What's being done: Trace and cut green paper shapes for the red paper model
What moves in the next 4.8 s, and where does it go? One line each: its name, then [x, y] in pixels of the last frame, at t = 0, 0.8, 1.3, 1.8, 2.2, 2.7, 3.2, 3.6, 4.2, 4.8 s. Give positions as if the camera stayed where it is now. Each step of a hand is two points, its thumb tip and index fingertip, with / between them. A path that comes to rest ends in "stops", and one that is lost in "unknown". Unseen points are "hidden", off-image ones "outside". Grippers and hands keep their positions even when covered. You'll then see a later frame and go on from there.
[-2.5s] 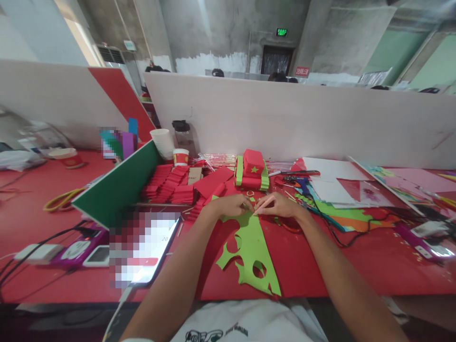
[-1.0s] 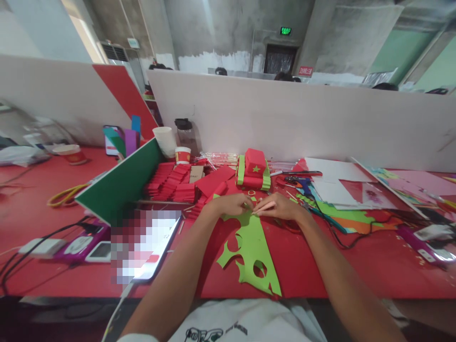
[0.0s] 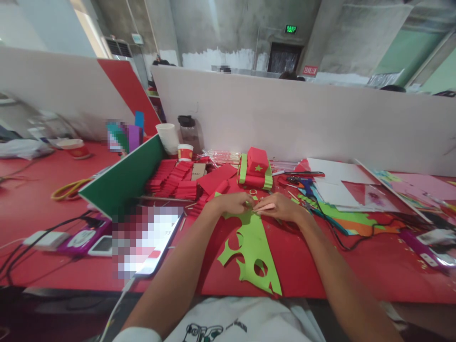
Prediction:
pale pink pen: [265, 207] [265, 208] [265, 207] [275, 186] [264, 199] [263, 199] [263, 200] [263, 199] [263, 199] [265, 197]
left hand: [243, 210]/[254, 214] [242, 210]/[255, 213] [243, 209]/[255, 212] [244, 218]/[255, 216] [255, 234]/[253, 224] [262, 234]/[256, 213] [262, 233]/[256, 213] [262, 233]/[256, 213] [261, 232]/[256, 216] [259, 230]/[255, 218]
right hand: [259, 215]/[253, 214] [257, 215]/[252, 215] [258, 212]/[255, 214] [266, 190]/[267, 198] [257, 205]/[255, 211] [257, 206]/[253, 210] [257, 207]/[254, 211] [257, 206]/[254, 211] [257, 203]/[257, 209] [259, 202]/[258, 209]

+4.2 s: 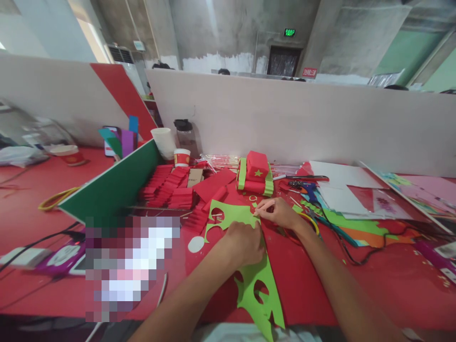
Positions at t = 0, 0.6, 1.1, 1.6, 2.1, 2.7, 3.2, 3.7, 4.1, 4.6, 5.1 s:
pale pink pen: [264, 207] [267, 205] [268, 204] [269, 203] [269, 202] [276, 196] [290, 187] [278, 199] [270, 202] [279, 196] [289, 188]
left hand: [263, 245]/[256, 226] [259, 243]/[255, 228] [260, 243]/[256, 229] [259, 243]/[256, 230] [258, 242]/[255, 231] [255, 236]/[253, 231] [239, 193]/[240, 186] [230, 190]/[233, 191] [246, 202]/[252, 202] [255, 202]/[260, 195] [257, 192]/[260, 193]
right hand: [258, 213]/[257, 219] [260, 211]/[259, 218] [263, 212]/[262, 219] [263, 212]/[262, 218] [263, 209]/[263, 216] [267, 200]/[268, 211] [280, 188]/[275, 194] [272, 201]/[265, 200] [268, 210]/[264, 212] [270, 201]/[271, 199] [284, 185]/[272, 183]

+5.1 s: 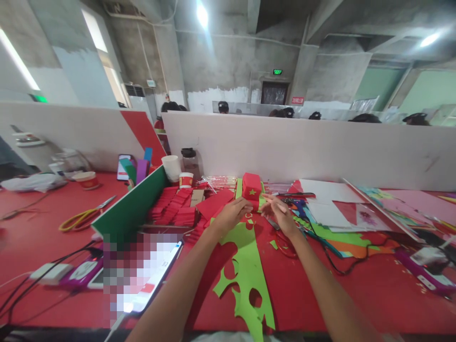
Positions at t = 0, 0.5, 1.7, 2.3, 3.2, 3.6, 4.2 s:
lime green paper sheet with cut-out holes: [247, 265] [246, 263] [247, 263] [247, 265] [244, 267] [249, 263] [259, 239]
pale pink pen: [276, 204] [266, 207] [263, 209] [258, 219] [257, 218] [263, 212] hidden
left hand: [250, 209]/[252, 210] [251, 208]/[251, 208] [254, 221]/[252, 215] [251, 238]/[250, 233] [239, 215]/[237, 215] [253, 227]/[253, 223] [243, 212]/[242, 208]
right hand: [271, 202]/[262, 200] [265, 206]/[264, 209] [262, 208]/[260, 213] [258, 222]/[251, 220] [255, 222]/[248, 219] [257, 215]/[253, 213] unknown

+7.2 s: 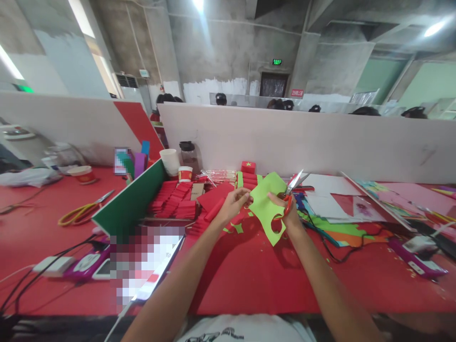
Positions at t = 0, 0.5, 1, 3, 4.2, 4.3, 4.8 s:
lime green paper sheet with cut-out holes: [268, 203] [269, 203] [269, 204] [264, 218] [242, 174] [243, 170] [251, 177]
scissors with red and yellow handles: [291, 191] [292, 192] [290, 190] [278, 200] [257, 203] stops
left hand: [253, 195]/[252, 197] [253, 197]/[251, 200] [253, 198]/[252, 202] [260, 212]/[261, 204] [235, 183]/[233, 177] [236, 183]/[232, 176] [245, 187]/[243, 180]
right hand: [269, 194]/[270, 189] [271, 194]/[274, 186] [270, 195]/[272, 191] [266, 208]/[268, 197] unknown

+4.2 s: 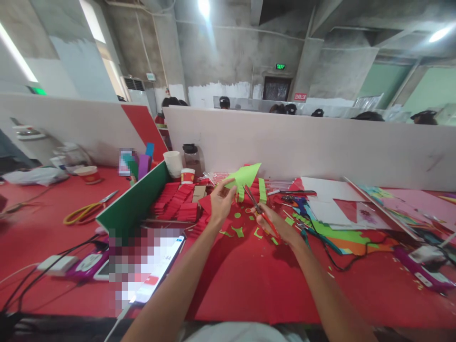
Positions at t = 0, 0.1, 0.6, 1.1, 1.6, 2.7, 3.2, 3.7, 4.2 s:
left hand: [237, 186]/[235, 180] [238, 187]/[235, 179] [247, 191]/[245, 183] stops

